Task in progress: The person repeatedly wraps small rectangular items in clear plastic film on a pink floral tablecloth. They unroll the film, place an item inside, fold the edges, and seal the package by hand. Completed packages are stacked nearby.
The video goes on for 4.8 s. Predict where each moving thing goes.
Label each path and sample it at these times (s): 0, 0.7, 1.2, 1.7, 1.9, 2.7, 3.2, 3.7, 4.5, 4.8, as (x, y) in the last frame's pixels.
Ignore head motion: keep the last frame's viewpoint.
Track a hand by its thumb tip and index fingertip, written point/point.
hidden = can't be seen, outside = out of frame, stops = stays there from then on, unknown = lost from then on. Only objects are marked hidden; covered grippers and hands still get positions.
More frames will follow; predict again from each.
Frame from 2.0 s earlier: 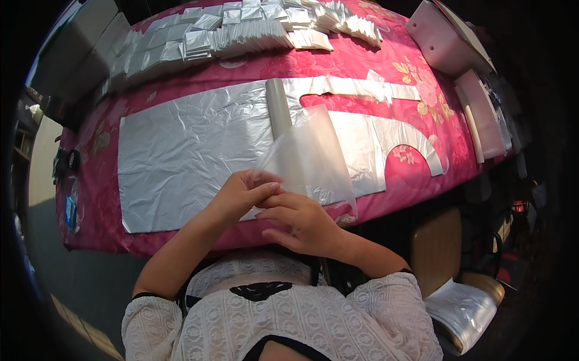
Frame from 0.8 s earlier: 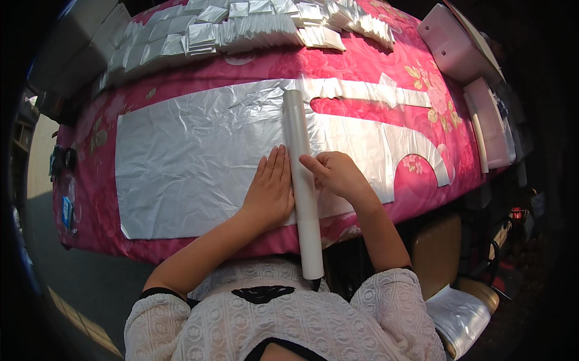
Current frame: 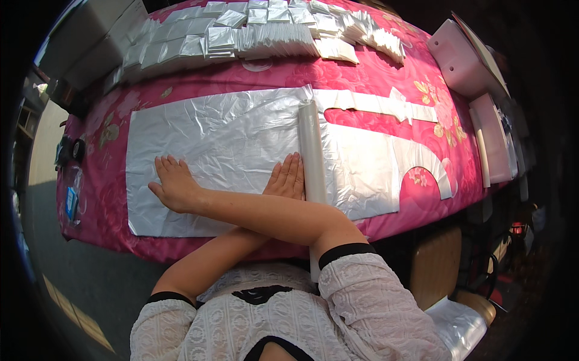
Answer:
white plastic pipe: (313, 180) (304, 192) (182, 198) (145, 199) (140, 210) (199, 199) (208, 231) (206, 270) (243, 203) (243, 203)
thin translucent plastic apron: (231, 158) (208, 172) (178, 189) (146, 160) (138, 176) (207, 160) (216, 199) (282, 157) (254, 167) (245, 165)
left hand: (302, 190)/(298, 162) (279, 196)/(264, 147) (137, 226)/(126, 197) (163, 258)/(135, 236) (168, 265)/(149, 240) (188, 246)/(203, 240) (187, 276)/(213, 278) (185, 313)/(195, 302) (255, 271)/(258, 229) (260, 273)/(259, 232)
right hand: (149, 188)/(155, 157) (308, 201)/(299, 167) (189, 248)/(173, 231) (132, 204)/(123, 184) (125, 186)/(123, 151) (182, 173)/(199, 160) (237, 133)/(240, 137) (311, 93)/(312, 98) (255, 103)/(259, 101) (250, 201)/(242, 172)

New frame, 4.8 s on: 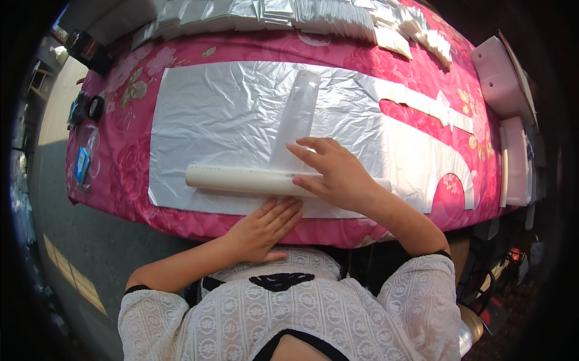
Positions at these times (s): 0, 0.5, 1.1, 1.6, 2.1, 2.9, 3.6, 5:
white plastic pipe: (286, 182) (357, 130) (299, 92) (297, 94) (295, 94) hidden (301, 152) (301, 100)
thin translucent plastic apron: (291, 140) (286, 156) (286, 161) (288, 168) (288, 168) (288, 168) (288, 168) (287, 181)
left hand: (289, 257)/(297, 213) (283, 247)/(293, 206) (278, 250)/(296, 235) (211, 312)/(215, 310) (215, 316)/(219, 314) (215, 318)/(219, 317) (197, 300)/(199, 296) (270, 242)/(283, 191)
right hand: (298, 180)/(294, 147) (369, 147)/(370, 122) (311, 98)/(303, 79) stops

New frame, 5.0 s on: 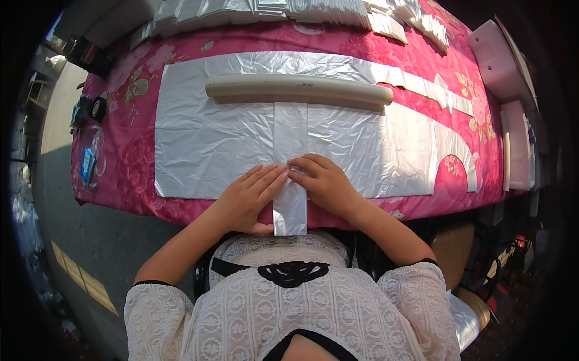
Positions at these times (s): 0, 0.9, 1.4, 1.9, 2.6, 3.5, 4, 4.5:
thin translucent plastic apron: (290, 167) (291, 128) (291, 129) (294, 164) (291, 145) (290, 143) (231, 215) (249, 208)
left hand: (275, 226)/(286, 175) (287, 181)/(288, 145) (277, 159)/(288, 142) (285, 203)/(288, 168) (286, 157)/(273, 115) (302, 173)/(277, 120) (227, 229)/(236, 228) (248, 222)/(246, 207)
right hand: (304, 182)/(291, 171) (301, 150)/(307, 140) (313, 142)/(300, 128) (316, 176)/(303, 168) (300, 142)/(311, 155) (294, 150)/(300, 123) (217, 227)/(219, 182) (272, 199)/(266, 195)

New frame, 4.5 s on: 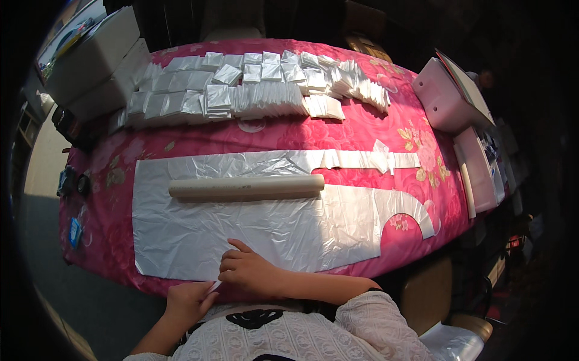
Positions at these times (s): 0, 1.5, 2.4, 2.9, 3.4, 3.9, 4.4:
white plastic pipe: (247, 187) (275, 235) (307, 232) (303, 237) (304, 236) (305, 241) (307, 241)
thin translucent plastic apron: (249, 217) (249, 217) (257, 211) (328, 234) (230, 218) stops
left hand: (213, 298)/(209, 286) (273, 267)/(274, 233) (312, 269)/(315, 234) (301, 252)/(303, 242) (166, 236)/(167, 232) (150, 205)/(148, 193) (291, 245)/(288, 214)
right hand: (230, 280)/(224, 277) (293, 265)/(300, 234) (422, 214)/(423, 212) (314, 275)/(314, 268) (303, 299)/(319, 289) (305, 299)/(312, 294) (306, 303)/(314, 298)

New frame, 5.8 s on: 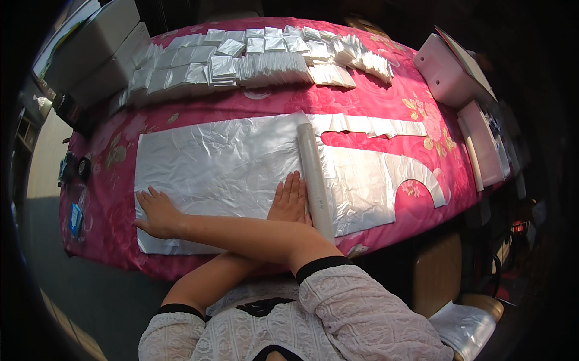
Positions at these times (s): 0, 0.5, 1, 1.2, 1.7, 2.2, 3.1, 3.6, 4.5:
white plastic pipe: (317, 199) (316, 206) (312, 206) (290, 208) (186, 220) (153, 224) (197, 225) (207, 222) (218, 263)
thin translucent plastic apron: (231, 179) (228, 183) (222, 184) (237, 187) (193, 190) (160, 178) (212, 170) (222, 177) (228, 234)
left hand: (308, 211)/(300, 180) (280, 132)/(291, 130) (269, 126)/(278, 137) (219, 145)/(223, 145) (143, 252)/(143, 240) (181, 281)/(154, 261) (200, 309)/(219, 282) (199, 285)/(218, 265) (210, 306)/(221, 297)
right hand: (140, 221)/(139, 190) (316, 205)/(311, 178) (324, 213)/(313, 190) (279, 225)/(265, 202) (196, 232)/(184, 210) (134, 221)/(124, 194) (179, 191)/(184, 172) (192, 205)/(201, 179) (238, 185)/(243, 188)

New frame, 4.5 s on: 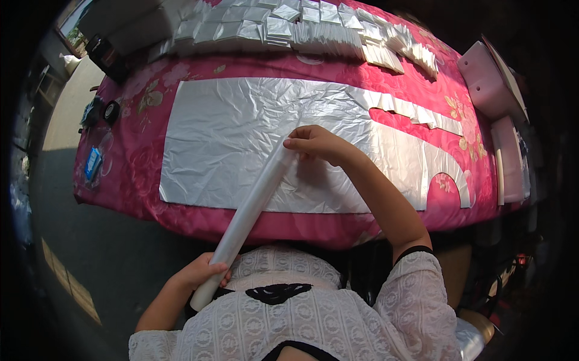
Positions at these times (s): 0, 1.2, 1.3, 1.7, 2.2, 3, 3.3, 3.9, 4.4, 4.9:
white plastic pipe: (244, 221) (290, 164) (290, 164) (290, 164) (355, 125) (291, 108) stops
thin translucent plastic apron: (259, 194) (300, 149) (301, 148) (299, 149) (296, 163) (292, 169) (292, 179) (292, 191) (294, 187) (295, 155)
left hand: (227, 266)/(238, 259) (285, 218)/(287, 180) (286, 227)/(290, 187) (294, 253)/(300, 207) (301, 255)/(305, 212) (291, 240)/(310, 224) (277, 244)/(293, 230) (275, 244)/(283, 227) (288, 221)/(290, 177) (281, 189)/(283, 159)
right hand: (286, 142)/(287, 147) (321, 101)/(321, 105) (321, 102)/(322, 105) (325, 90)/(327, 81) (365, 146)/(364, 122) (310, 114)/(299, 97) (307, 157)/(293, 144) (309, 201)/(293, 185) (312, 194)/(302, 184) (304, 160)/(312, 174)

